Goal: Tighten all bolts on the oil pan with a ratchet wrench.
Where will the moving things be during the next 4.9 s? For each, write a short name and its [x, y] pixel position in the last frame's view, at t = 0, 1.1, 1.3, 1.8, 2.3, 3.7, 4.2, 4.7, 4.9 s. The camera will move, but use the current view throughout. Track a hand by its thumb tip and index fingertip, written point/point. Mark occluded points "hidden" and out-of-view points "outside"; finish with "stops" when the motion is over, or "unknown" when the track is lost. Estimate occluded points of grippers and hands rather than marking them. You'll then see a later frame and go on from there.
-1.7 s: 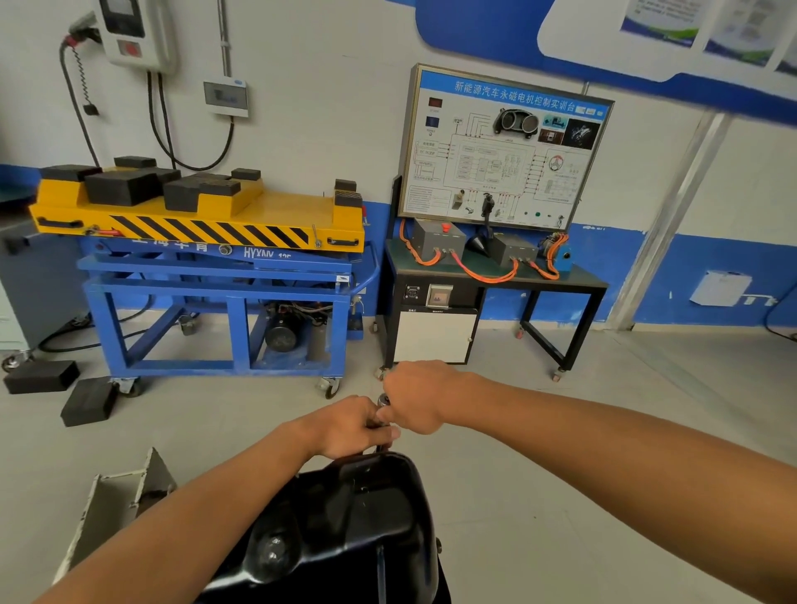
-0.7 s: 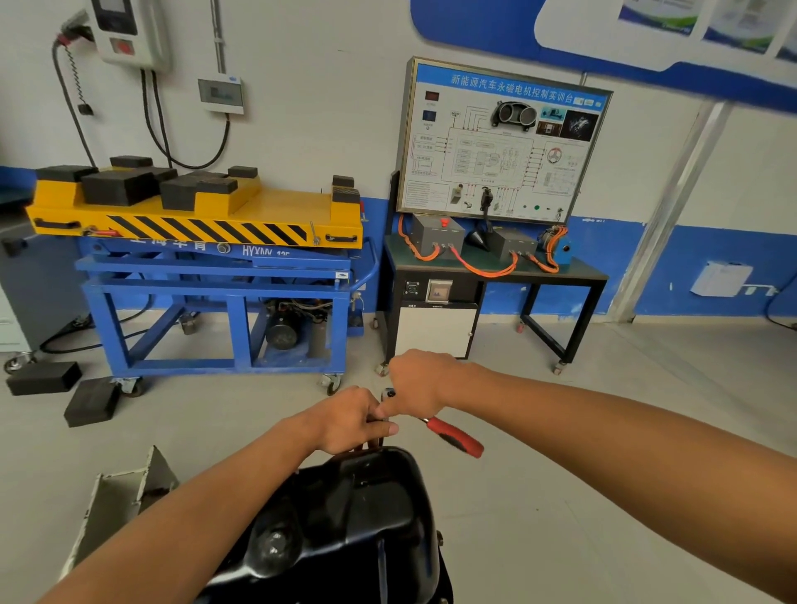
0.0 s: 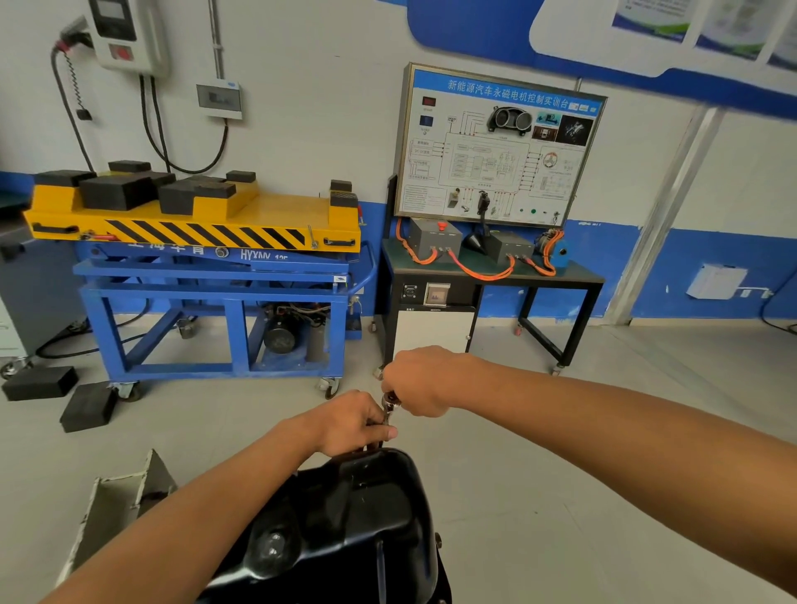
red-handled ratchet wrench: [390, 401] [402, 449] [417, 438] [385, 400] [371, 381] [381, 407] [359, 383] [388, 387] [379, 401]
left hand: [395, 428]/[366, 442] [397, 429]/[383, 437] [393, 430]/[381, 448] [396, 427]/[383, 449] [394, 429]/[384, 449] [396, 434]/[376, 450] [395, 434]/[382, 448] [396, 434]/[375, 445] [396, 433]/[373, 446]
right hand: [407, 395]/[399, 393] [370, 418]/[395, 431] [386, 429]/[405, 430] [407, 400]/[404, 395] [394, 412]/[383, 405] [397, 402]/[397, 402] [398, 403]/[374, 401] [378, 410]/[396, 404] [368, 412]/[388, 394]

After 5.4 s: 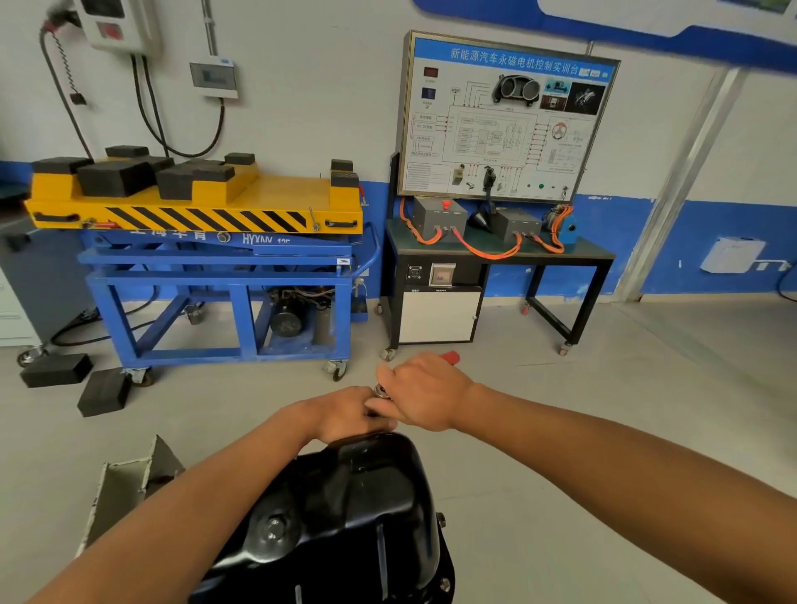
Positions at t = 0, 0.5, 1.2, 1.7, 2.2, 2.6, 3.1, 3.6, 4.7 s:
red-handled ratchet wrench: [411, 376] [412, 382] [431, 369] [448, 379] [450, 386] [448, 415] [442, 437] [395, 370] [442, 426]
left hand: [397, 420]/[381, 429] [385, 422]/[372, 432] [401, 431]/[410, 427] [422, 427]/[419, 431] [413, 424]/[407, 431] [414, 431]/[408, 432] [418, 432]/[422, 431] [420, 431]/[426, 436] [418, 425]/[425, 438]
right hand: [366, 401]/[391, 385] [362, 401]/[391, 390] [391, 390]/[425, 385] [403, 392]/[431, 391] [400, 398]/[425, 396] [407, 396]/[428, 411] [417, 422]/[434, 414] [439, 397]/[414, 413] [396, 391]/[434, 414]

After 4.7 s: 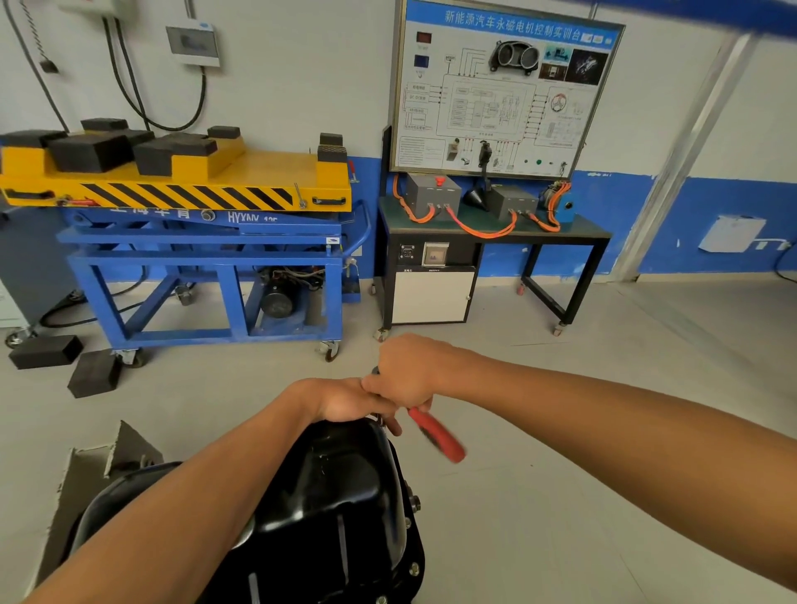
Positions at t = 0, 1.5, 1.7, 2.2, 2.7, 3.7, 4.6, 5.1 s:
red-handled ratchet wrench: [415, 412] [401, 427] [419, 416] [386, 374] [386, 360] [382, 380] [381, 380] [373, 436]
left hand: [393, 410]/[399, 423] [395, 405]/[392, 413] [394, 407]/[395, 426] [405, 401]/[403, 433] [406, 405]/[399, 435] [401, 405]/[399, 438] [405, 396]/[401, 439] [380, 422]/[380, 429]
right hand: [366, 376]/[404, 401] [375, 380]/[403, 410] [371, 381]/[407, 407] [409, 378]/[393, 376] [412, 387]/[401, 384] [389, 388]/[399, 392] [389, 374]/[403, 386] [373, 393]/[381, 412]

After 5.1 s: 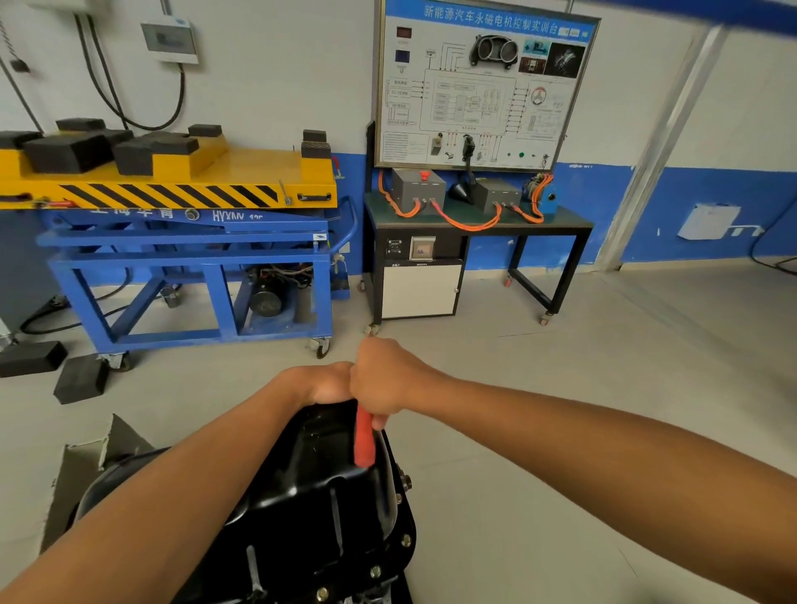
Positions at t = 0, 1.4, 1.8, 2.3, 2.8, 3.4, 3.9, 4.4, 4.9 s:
red-handled ratchet wrench: [364, 416] [364, 369] [385, 411] [408, 392] [359, 343] [413, 391] [405, 393] [362, 346] [420, 381]
left hand: [370, 404]/[370, 410] [388, 386]/[392, 415] [391, 390]/[393, 405] [385, 388]/[390, 413] stops
right hand: [361, 375]/[370, 392] [385, 367]/[391, 371] [376, 367]/[390, 381] [369, 361]/[385, 372] [380, 380]/[372, 375] [369, 365]/[396, 379] [366, 361]/[384, 379] [390, 361]/[378, 367] [369, 363]/[390, 370]

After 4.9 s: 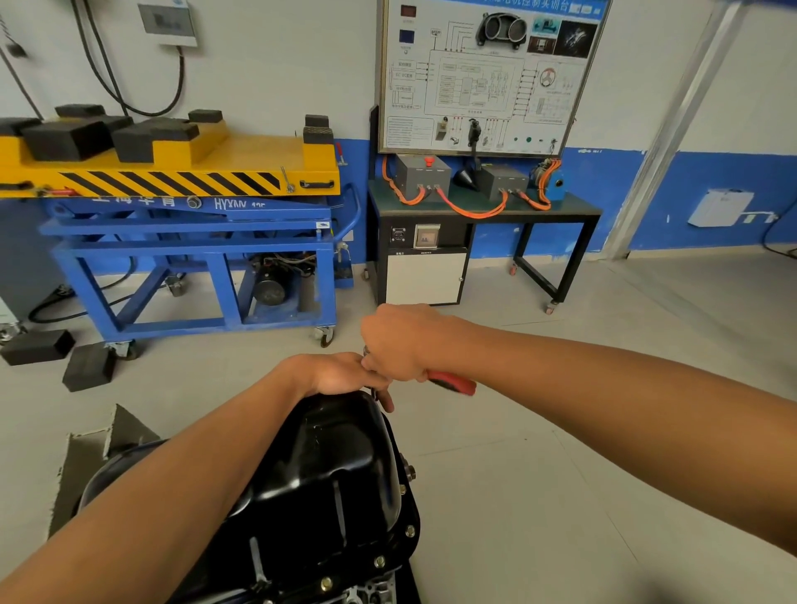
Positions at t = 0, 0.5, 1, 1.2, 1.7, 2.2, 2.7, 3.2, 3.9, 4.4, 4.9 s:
red-handled ratchet wrench: [423, 372] [392, 403] [421, 379] [366, 357] [367, 357] [384, 406] [364, 362] [364, 358] [374, 403] [362, 360] [364, 358]
left hand: [390, 383]/[394, 405] [381, 380]/[389, 383] [393, 377]/[397, 405] [394, 375]/[397, 405] [392, 377]/[396, 408] [382, 386]/[386, 400] [391, 377]/[396, 405] [393, 377]/[395, 407] [381, 388]/[389, 402] [392, 378]/[397, 406] [391, 379]/[395, 406]
right hand: [372, 354]/[394, 361] [367, 358]/[376, 370] [392, 358]/[392, 358] [391, 349]/[390, 348] [382, 351]/[394, 354] [365, 357]/[378, 370] [385, 353]/[381, 349] [382, 354]/[385, 351] [374, 354]/[385, 365] [386, 355]/[385, 358] [392, 357]/[392, 360]

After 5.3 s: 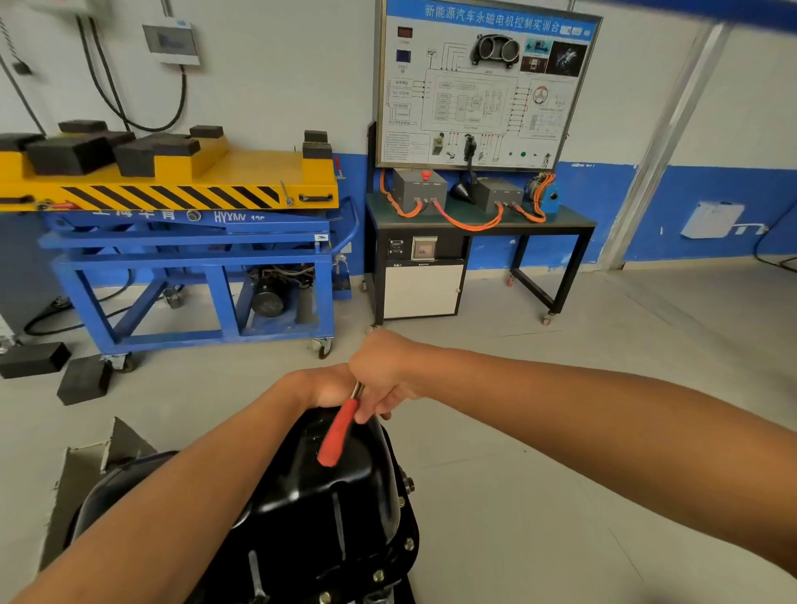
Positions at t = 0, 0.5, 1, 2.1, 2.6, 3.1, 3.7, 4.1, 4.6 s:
red-handled ratchet wrench: [349, 407] [373, 399] [391, 363] [388, 367] [418, 361] [428, 355] [392, 400] [388, 401] [430, 454]
left hand: [381, 408]/[388, 413] [376, 394]/[386, 398] [391, 391]/[387, 397] [393, 397]/[392, 397] [394, 405]/[393, 402] [397, 404]/[385, 407] [397, 426]/[378, 428] [371, 405]/[373, 419] [385, 409]/[381, 422]
right hand: [359, 407]/[366, 404] [377, 370]/[382, 387] [409, 354]/[387, 359] [382, 379]/[388, 369] [374, 385]/[390, 369] [374, 380]/[393, 366] [379, 401]/[400, 398] [392, 409]/[402, 413] [401, 429]/[397, 423]

